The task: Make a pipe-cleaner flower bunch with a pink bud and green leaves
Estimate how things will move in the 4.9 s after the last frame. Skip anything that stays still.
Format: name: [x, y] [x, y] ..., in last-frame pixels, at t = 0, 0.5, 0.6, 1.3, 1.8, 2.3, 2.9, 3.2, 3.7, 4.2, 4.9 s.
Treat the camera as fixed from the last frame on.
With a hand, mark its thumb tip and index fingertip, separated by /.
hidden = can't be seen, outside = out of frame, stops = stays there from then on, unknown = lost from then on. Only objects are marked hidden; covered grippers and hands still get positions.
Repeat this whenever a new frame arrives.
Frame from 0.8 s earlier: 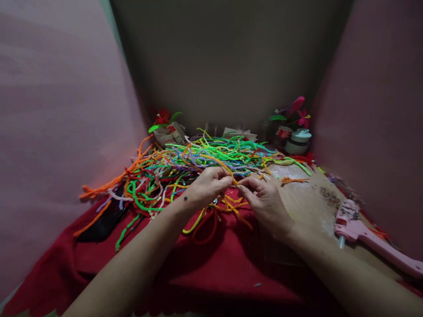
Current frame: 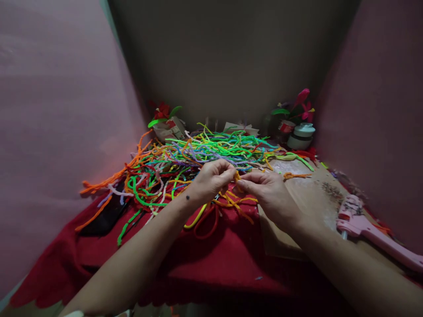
yellow-orange pipe cleaner: [237, 177] [236, 184] [237, 184] [237, 180] [237, 180] [238, 181] [237, 190] [250, 175] [252, 169] [248, 168] [248, 173]
left hand: [238, 172]/[234, 179] [236, 177]/[236, 182] [235, 177]/[236, 181] [239, 170]/[234, 179] [238, 168]/[233, 177] [238, 168]/[233, 178] [240, 172]/[239, 177] [243, 176]/[242, 173] [248, 188]/[254, 188] [245, 175]/[238, 163] [242, 184]/[250, 177]
right hand: [238, 182]/[234, 186] [238, 183]/[234, 185] [237, 183]/[234, 185] [232, 187]/[240, 197] [232, 185]/[240, 192] [232, 188]/[238, 191] [234, 187]/[238, 188] [247, 172]/[248, 172] [249, 171]/[253, 173] [247, 177]/[251, 173] [248, 183]/[247, 181]

